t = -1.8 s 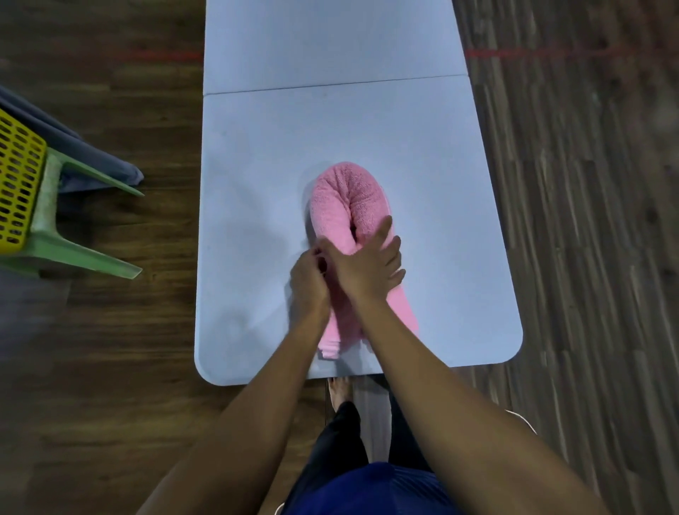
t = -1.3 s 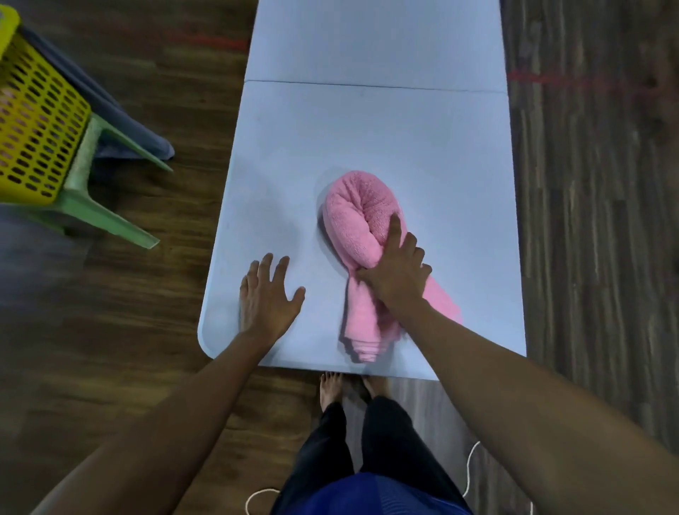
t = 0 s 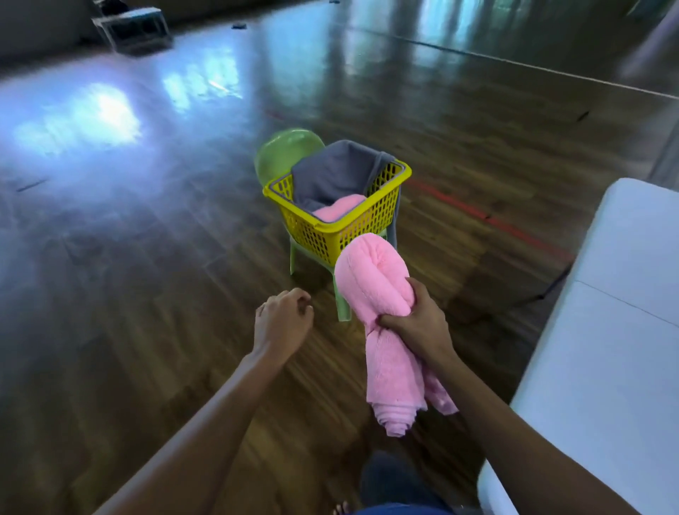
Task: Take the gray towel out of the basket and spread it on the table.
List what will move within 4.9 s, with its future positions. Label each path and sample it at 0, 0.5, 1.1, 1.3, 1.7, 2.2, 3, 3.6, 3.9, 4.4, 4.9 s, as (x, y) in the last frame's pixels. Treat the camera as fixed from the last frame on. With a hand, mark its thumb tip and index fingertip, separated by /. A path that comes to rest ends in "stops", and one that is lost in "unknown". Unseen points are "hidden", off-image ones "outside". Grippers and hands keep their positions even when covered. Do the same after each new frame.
rolled pink towel: (382, 324) (327, 209) (320, 171) (331, 173) (338, 201) (337, 205) (339, 197) stops
left hand: (307, 306)/(309, 298) (290, 204)/(294, 202) (287, 172)/(294, 170) (288, 175)/(297, 171) (288, 191)/(296, 189) (287, 190)/(294, 191) (345, 164)/(349, 170) (455, 179)/(460, 184) (455, 155)/(458, 157) (384, 144)/(385, 148) (382, 152)/(380, 154)
right hand: (375, 319)/(401, 278) (322, 203)/(349, 188) (319, 164)/(345, 167) (327, 167)/(354, 172) (330, 200)/(358, 200) (328, 204)/(357, 204) (360, 181)/(361, 182) (480, 194)/(481, 196) (478, 167)/(478, 165) (413, 143)/(410, 143) (387, 155)/(384, 155)

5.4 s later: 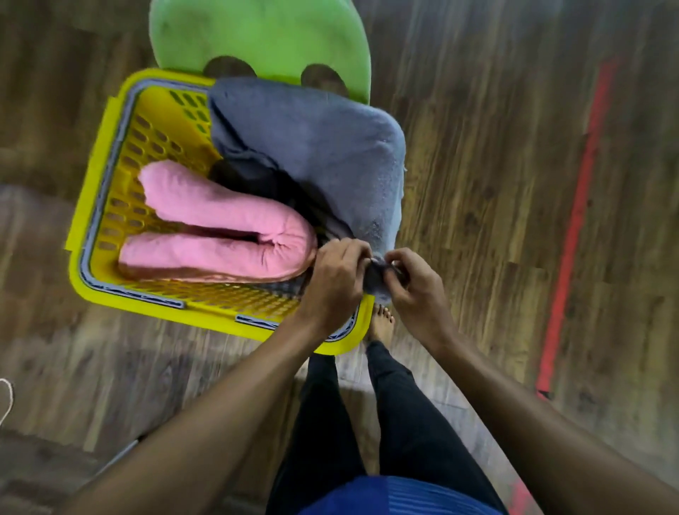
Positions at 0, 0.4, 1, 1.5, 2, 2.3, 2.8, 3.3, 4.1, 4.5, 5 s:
gray towel: (324, 154) (327, 172) (402, 216) (460, 207) (479, 118) (474, 88) (495, 106) (428, 170) (449, 210) (459, 187) (457, 204)
left hand: (363, 260)/(365, 260) (401, 280)/(402, 284) (433, 195)/(448, 211) (649, 65)/(613, 72) unknown
right hand: (386, 272)/(382, 267) (407, 288)/(399, 285) (522, 247)/(502, 256) outside outside unknown

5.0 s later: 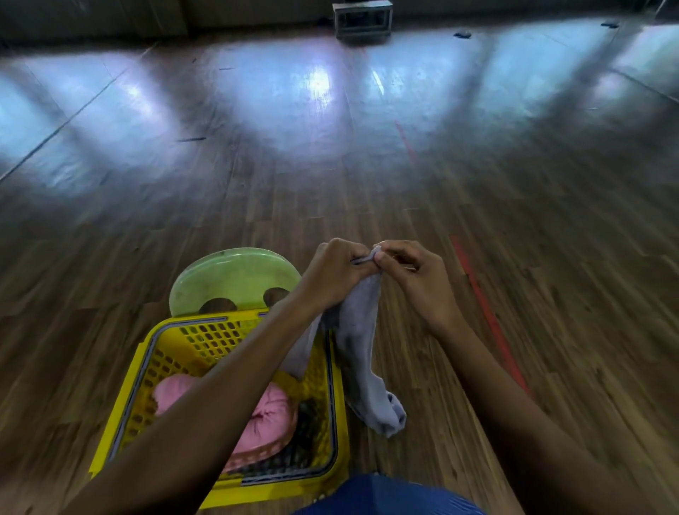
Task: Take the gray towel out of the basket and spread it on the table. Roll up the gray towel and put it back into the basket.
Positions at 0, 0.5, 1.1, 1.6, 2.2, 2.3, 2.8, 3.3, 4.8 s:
gray towel: (355, 334) (376, 332) (367, 326) (375, 328) (386, 303) (382, 308) (395, 309) (454, 327) hidden
left hand: (383, 257)/(361, 277) (358, 272)/(362, 285) (365, 256)/(367, 273) (360, 252)/(360, 267) (343, 260)/(343, 277) (352, 255)/(351, 273) (378, 254)/(374, 271) (439, 255)/(412, 268) unknown
right hand: (380, 257)/(375, 249) (412, 226)/(404, 230) (394, 238)/(394, 249) (379, 233)/(378, 238) (441, 208)/(436, 214) (411, 223)/(409, 222) (425, 233)/(425, 240) (574, 246)/(572, 257) unknown

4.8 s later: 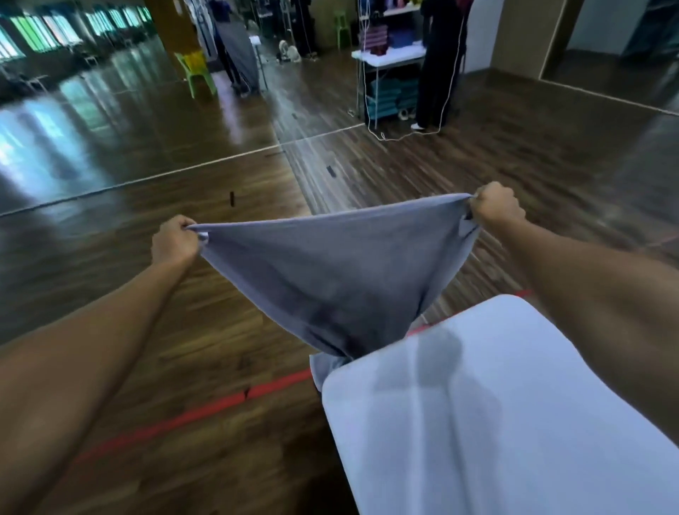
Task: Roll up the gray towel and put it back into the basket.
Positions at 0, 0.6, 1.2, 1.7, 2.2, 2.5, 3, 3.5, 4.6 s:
gray towel: (345, 271) (496, 440) (531, 493) (509, 455) outside outside outside hidden hidden
left hand: (192, 236)/(197, 229) (325, 509)/outside outside outside outside outside unknown
right hand: (473, 201)/(478, 201) outside outside (602, 486)/(609, 447) outside outside unknown

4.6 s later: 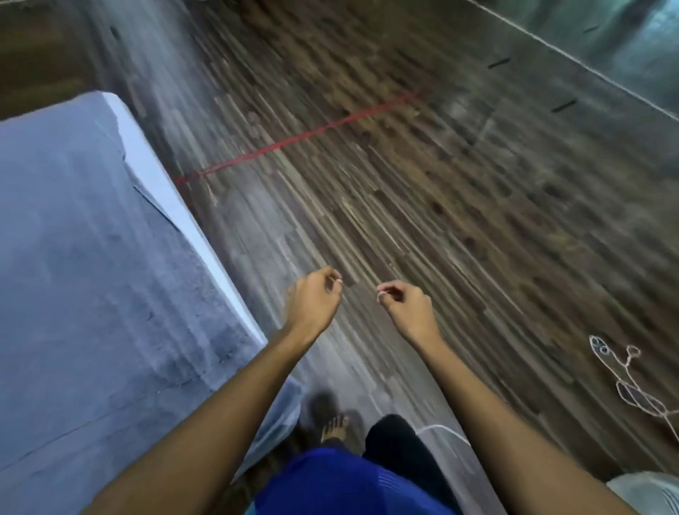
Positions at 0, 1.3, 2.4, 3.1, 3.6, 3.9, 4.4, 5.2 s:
gray towel: (101, 308) (92, 267) (74, 202) (69, 180) (77, 173) (56, 144) (49, 117) (51, 139)
left hand: (336, 279)/(340, 279) (286, 363)/(282, 360) (245, 259)/(224, 276) (227, 231)/(216, 238) (195, 185)/(184, 184) (193, 183)/(193, 191) (152, 128)/(147, 128) (156, 125)/(157, 128)
right hand: (382, 296)/(377, 292) (266, 327)/(248, 341) (223, 236)/(219, 240) (182, 178)/(178, 183) (175, 164)/(172, 169) (147, 137)/(140, 144) (142, 117)/(138, 121) (134, 95)/(137, 98)

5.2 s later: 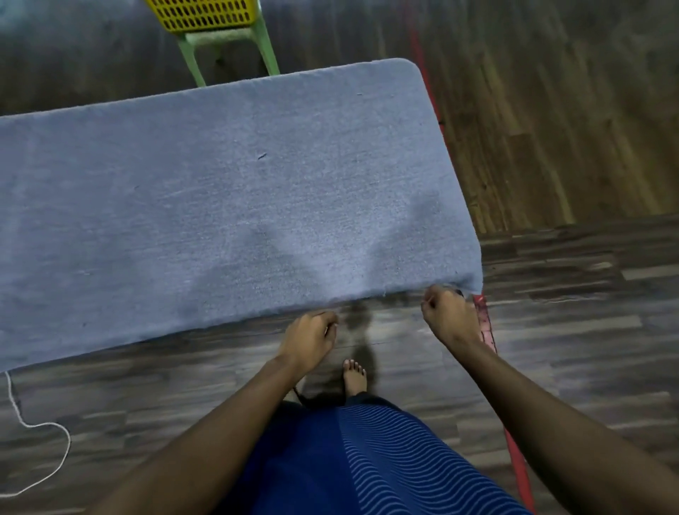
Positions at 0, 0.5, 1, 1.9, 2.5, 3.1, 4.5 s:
gray towel: (223, 207) (290, 182) (290, 182) (290, 182) (290, 182) (14, 171) (5, 171)
left hand: (332, 324)/(336, 323) (120, 356)/(132, 351) outside outside outside outside outside
right hand: (429, 303)/(426, 305) (188, 308)/(184, 308) outside outside outside outside outside

